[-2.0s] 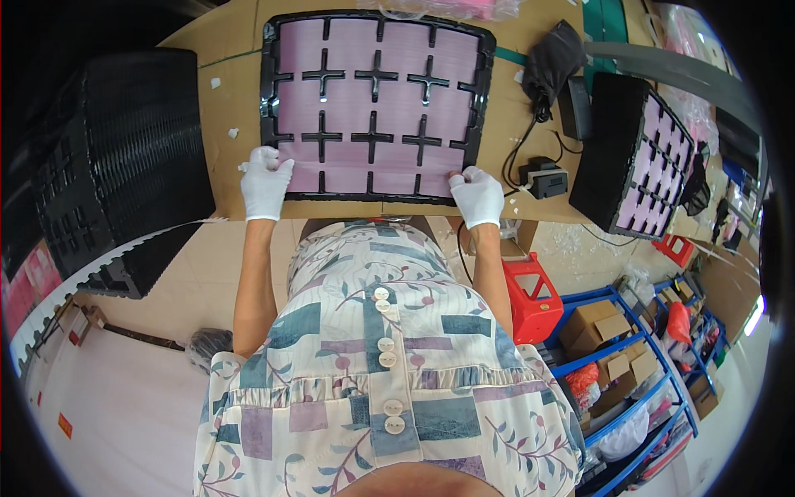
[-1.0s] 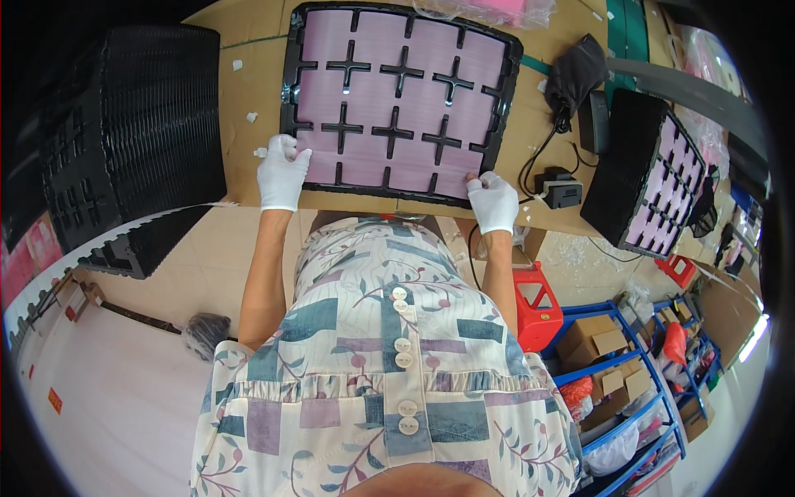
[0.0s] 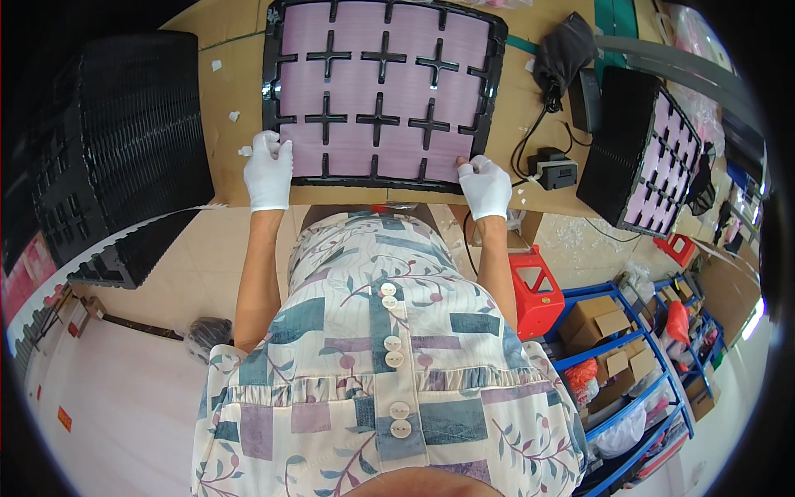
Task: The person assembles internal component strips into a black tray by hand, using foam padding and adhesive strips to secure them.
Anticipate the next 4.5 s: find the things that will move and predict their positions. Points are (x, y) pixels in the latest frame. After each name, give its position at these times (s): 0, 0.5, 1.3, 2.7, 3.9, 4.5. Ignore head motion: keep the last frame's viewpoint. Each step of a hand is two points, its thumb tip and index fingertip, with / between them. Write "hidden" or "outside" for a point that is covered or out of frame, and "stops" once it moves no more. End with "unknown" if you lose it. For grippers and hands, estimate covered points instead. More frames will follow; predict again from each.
left hand: (288, 144)/(277, 138) (289, 143)/(278, 138) (290, 142)/(279, 137) (384, 110)/(376, 86) (328, 62)/(305, 29) (273, 68)/(257, 61)

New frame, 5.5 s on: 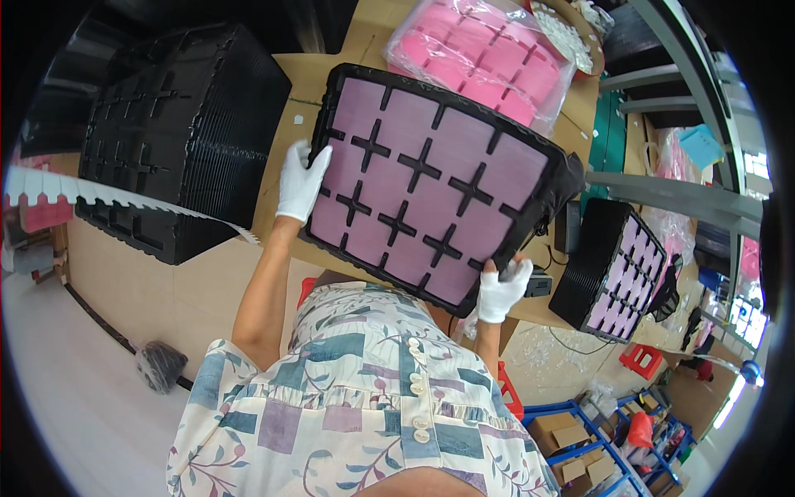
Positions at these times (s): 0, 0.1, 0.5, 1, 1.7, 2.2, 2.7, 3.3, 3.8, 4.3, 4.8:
black tray with pink foam lining: (412, 193) (416, 195) (474, 217) (480, 236) (603, 301) (625, 282) (626, 283) (613, 301) stops
stack of empty black trays: (147, 143) (147, 143) (147, 143) (147, 143) (147, 143) (147, 143) (147, 143) (147, 143) (229, 106) (205, 123) (192, 143)
long white notched adhesive strip: (87, 191) (87, 191) (87, 191) (87, 191) (87, 191) (87, 191) (87, 191) (90, 85) (95, 208) stops
left hand: (328, 153)/(309, 151) (335, 133)/(315, 130) (405, 142)/(392, 119) (391, 173)/(406, 147) (556, 272)/(563, 230) (595, 281)/(599, 243) (571, 282)/(576, 251) (163, 164)/(158, 144) (98, 198)/(119, 179) (102, 204)/(119, 170) (83, 203)/(98, 171)
right hand: (488, 262)/(512, 255) (495, 267)/(520, 259) (537, 269)/(552, 256) (527, 270)/(539, 257) (611, 332)/(617, 331) (639, 303)/(643, 299) (646, 286)/(653, 284) (345, 237)/(337, 233) (276, 166)/(288, 143) (226, 189)/(260, 162) (266, 156)/(279, 151)

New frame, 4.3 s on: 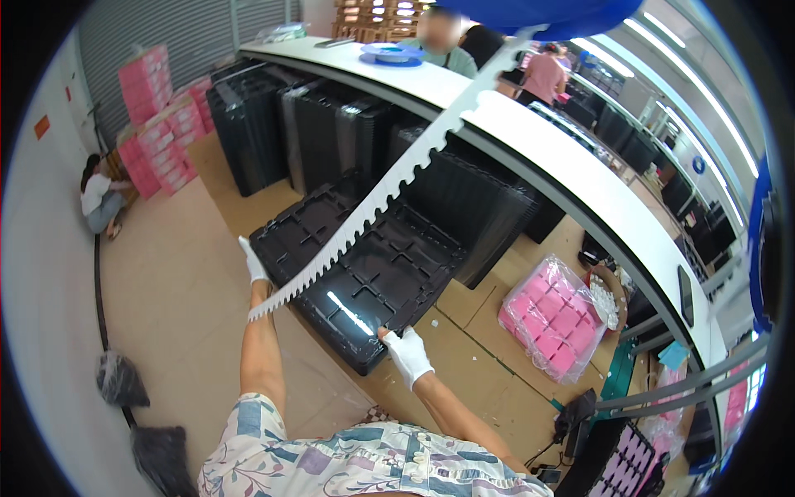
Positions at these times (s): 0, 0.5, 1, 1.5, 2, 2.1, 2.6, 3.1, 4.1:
stack of empty black trays: (358, 273) (353, 280) (356, 278) (379, 301) (441, 366) (448, 375) (464, 380) (488, 402) (488, 402)
red plastic stool: (324, 444) (324, 444) (324, 444) (324, 444) (324, 444) (324, 444) (324, 444) (324, 444) outside
left hand: (232, 242)/(257, 236) (235, 224)/(256, 219) (274, 213)/(295, 233) (255, 254)/(268, 256) (314, 332)/(326, 323) (336, 342)/(347, 332) (378, 350)/(389, 353) (340, 380)/(346, 381) outside
right hand: (373, 329)/(392, 329) (417, 326)/(408, 330) (457, 297)/(428, 295) (445, 351)/(438, 330) (489, 441)/(483, 421) (490, 452)/(486, 433) (499, 447)/(497, 436) (507, 430)/(534, 420) (405, 493)/(392, 481)

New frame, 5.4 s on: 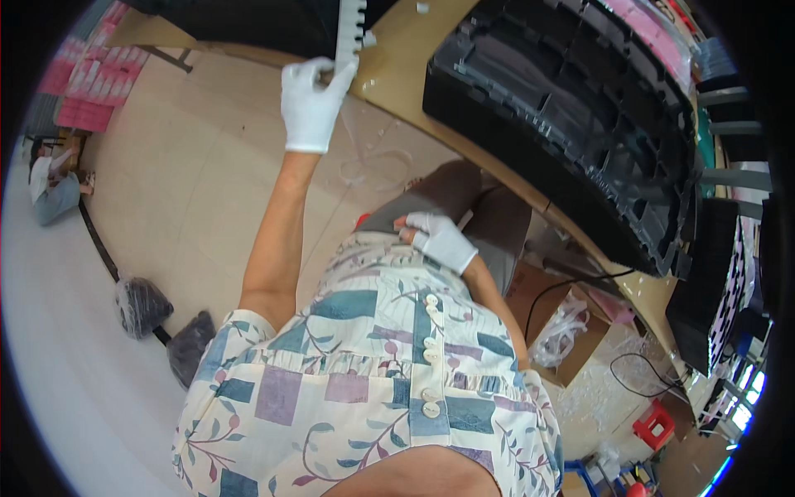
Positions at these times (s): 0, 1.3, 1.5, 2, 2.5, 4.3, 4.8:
long white notched adhesive strip: (350, 31) (444, 78) (409, 75) outside stops
translucent backing strip: (366, 168) (430, 216) (435, 212) (449, 288) (411, 267) (536, 328) (520, 311)
left hand: (353, 74)/(334, 74) (459, 187)/(456, 186) (464, 183)/(462, 182) (420, 263)/(418, 249) (293, 213)/(288, 212) (377, 182)/(382, 181) (314, 186)/(322, 186)
right hand: (405, 237)/(399, 227) (441, 194)/(429, 198) (439, 200)/(445, 199) (498, 311)/(486, 305) (517, 321)/(519, 321) (541, 332)/(550, 334) (512, 298)/(522, 290)

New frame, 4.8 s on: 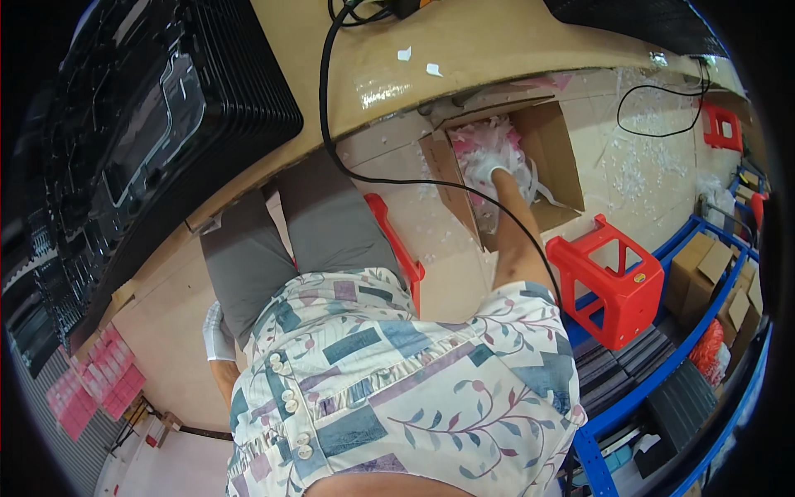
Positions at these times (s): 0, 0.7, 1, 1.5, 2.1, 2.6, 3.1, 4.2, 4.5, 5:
long white notched adhesive strip: (51, 252) (51, 252) (51, 252) (51, 252) (51, 252) (56, 355) (91, 289) (89, 301) (82, 288) (87, 299)
open cardboard box of scraps: (507, 171) (511, 172) (522, 180) (494, 192) (484, 184) stops
small white adhesive tab: hidden hidden hidden hidden hidden hidden hidden (158, 283) (151, 314) (126, 240)
left hand: (217, 306)/(223, 298) (226, 261)/(240, 257) (238, 224)/(242, 218) (243, 301)/(245, 281) (54, 267)/(32, 296) (100, 345)/(109, 335) (148, 320)/(134, 296) (135, 289)/(137, 281) (138, 285)/(143, 284) (164, 288)/(153, 299)
right hand: (468, 170)/(470, 152) (530, 171)/(533, 167) (460, 215)/(470, 213) (488, 209)/(502, 198) (347, 224)/(346, 195) (186, 383)/(109, 323) (173, 327)/(162, 307) (161, 286)/(157, 276) (167, 323)/(158, 323) (118, 236)/(120, 226)

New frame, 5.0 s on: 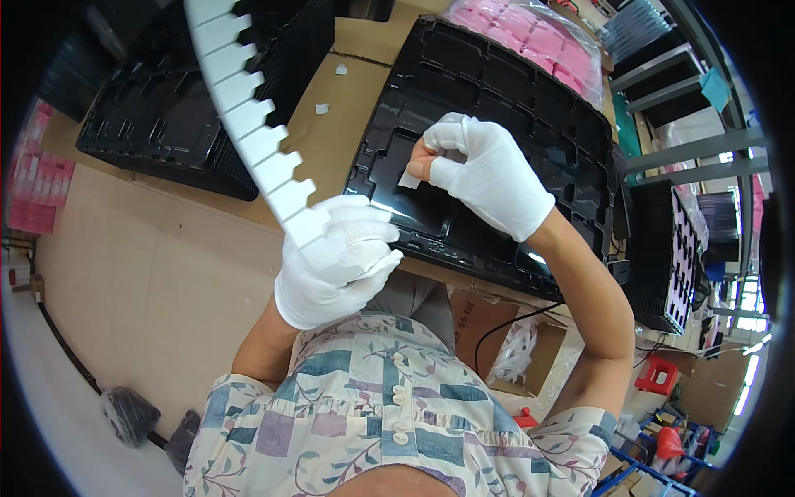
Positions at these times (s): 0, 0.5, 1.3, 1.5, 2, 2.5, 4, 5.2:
long white notched adhesive strip: (246, 118) (268, 128) (294, 119) (266, 98) (288, 98) (251, 98) (277, 72) (292, 55)
small white adhesive tab: (410, 179) (402, 171) (434, 125) hidden hidden hidden hidden hidden
small white adhesive tab: hidden hidden hidden hidden (383, 167) (438, 72) (444, 49) (502, 15)
left hand: (387, 255)/(384, 253) (384, 259)/(385, 253) (384, 256)/(381, 247) (369, 202)/(369, 185) (376, 167)/(376, 149) (389, 171)/(389, 164) (394, 190)/(394, 190) (407, 182)/(401, 169)
right hand: (419, 169)/(419, 165) (409, 169)/(423, 166) (449, 122)/(445, 124) (445, 152)/(432, 144) (398, 174)/(397, 162) (457, 74)/(459, 76) (443, 44)/(449, 39) (490, 24)/(490, 27)

